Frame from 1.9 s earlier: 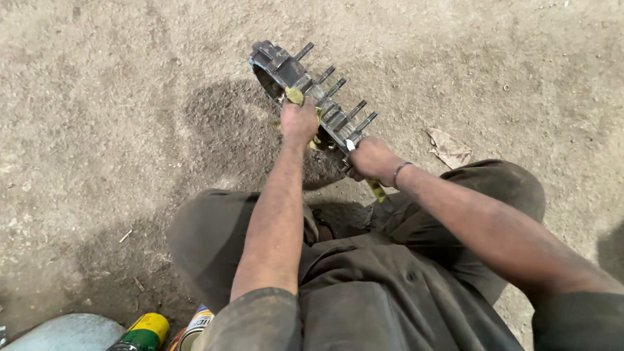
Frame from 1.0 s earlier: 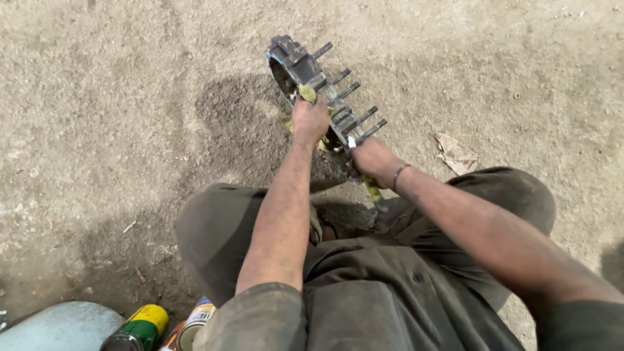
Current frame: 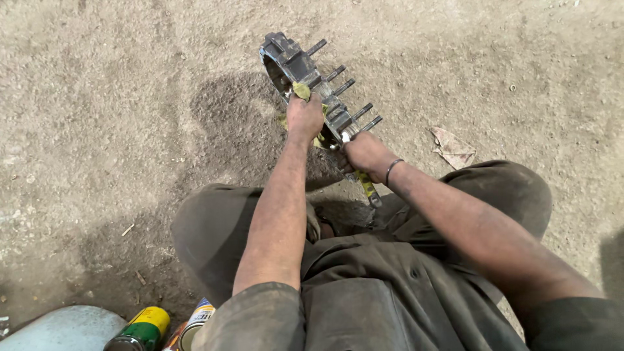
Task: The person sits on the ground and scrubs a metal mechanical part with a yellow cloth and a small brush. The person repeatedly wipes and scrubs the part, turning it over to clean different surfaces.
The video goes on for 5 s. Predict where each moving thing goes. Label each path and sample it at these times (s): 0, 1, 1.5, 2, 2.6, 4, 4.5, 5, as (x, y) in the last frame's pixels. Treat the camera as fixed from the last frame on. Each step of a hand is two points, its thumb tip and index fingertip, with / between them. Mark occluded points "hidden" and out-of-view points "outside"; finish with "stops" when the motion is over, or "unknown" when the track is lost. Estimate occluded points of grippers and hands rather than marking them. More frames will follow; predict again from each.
grey metal engine casing with studs: (314, 100) (317, 104) (315, 105) (314, 103) (316, 106) (326, 110) (325, 106) (320, 107)
yellow cloth: (303, 96) (304, 97) (303, 98) (302, 97) (302, 98) (310, 96) (304, 74) (288, 84)
small yellow-handled scrubbing tool: (363, 173) (371, 172) (378, 167) (381, 168) (387, 162) (391, 154) (388, 156) (401, 148)
left hand: (315, 100)/(316, 103) (315, 100)/(312, 101) (315, 97)/(312, 97) (314, 97)/(311, 99) (315, 96)/(313, 96) (368, 107)/(359, 95) (299, 67)/(307, 71) (317, 97)/(302, 97)
right hand: (344, 148)/(337, 157) (351, 145)/(354, 152) (358, 148)/(364, 157) (361, 147)/(366, 159) (357, 133)/(363, 141) (371, 127)/(366, 129) (372, 146)/(368, 145) (370, 140)/(372, 141)

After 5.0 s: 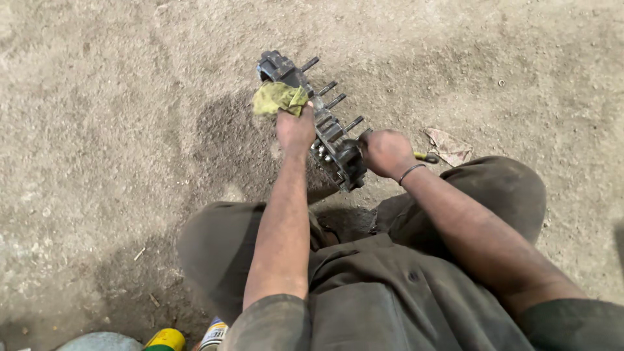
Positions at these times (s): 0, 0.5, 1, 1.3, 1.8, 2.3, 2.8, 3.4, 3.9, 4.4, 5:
small yellow-handled scrubbing tool: (395, 151) (392, 133) (387, 126) (389, 118) (384, 107) (382, 103) (380, 102) (374, 93) (374, 86) (364, 91) (374, 83)
left hand: (308, 108)/(295, 109) (311, 106)/(294, 109) (310, 107)/(296, 108) (311, 106)/(294, 106) (310, 104)/(294, 103) (311, 105)/(294, 103) (312, 103)/(294, 101) (313, 100)/(293, 100) (316, 98)/(295, 101) stops
right hand: (363, 146)/(366, 146) (358, 140)/(366, 142) (352, 135)/(359, 135) (355, 134)/(358, 131) (353, 131)/(364, 129) (353, 130)/(362, 127) (349, 131)/(360, 128) (352, 123)/(358, 126) (357, 125)/(370, 126) (346, 124)/(355, 126) (349, 107)/(358, 113)

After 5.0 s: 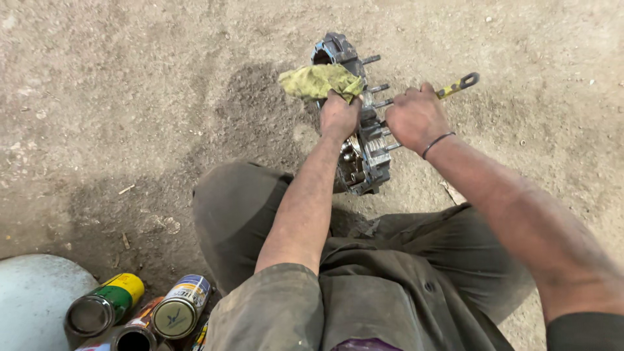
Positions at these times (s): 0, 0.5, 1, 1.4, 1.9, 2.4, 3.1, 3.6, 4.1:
grey metal engine casing with studs: (355, 112) (353, 110) (352, 114) (358, 116) (367, 114) (373, 129) (377, 108) (370, 103) (363, 107)
yellow cloth: (322, 82) (325, 80) (324, 85) (325, 93) (324, 98) (357, 129) (381, 124) (317, 119) (353, 131)
small yellow-handled scrubbing tool: (427, 100) (431, 128) (429, 151) (405, 159) (404, 152) hidden hidden (404, 167) (410, 161)
left hand: (359, 97)/(335, 94) (358, 97)/(336, 94) (356, 101)/(333, 95) (356, 103)/(336, 101) (339, 113)/(335, 107) (365, 149)/(340, 138) (398, 140)/(386, 131) (329, 116)/(322, 110) (369, 142)/(367, 140)
right hand: (395, 114)/(401, 124) (389, 134)/(399, 137) (403, 133)/(408, 140) (395, 133)/(396, 145) (399, 129)/(393, 135) (388, 140)/(386, 148) (386, 159)/(389, 162) (387, 163)/(396, 160) (394, 160)/(398, 161)

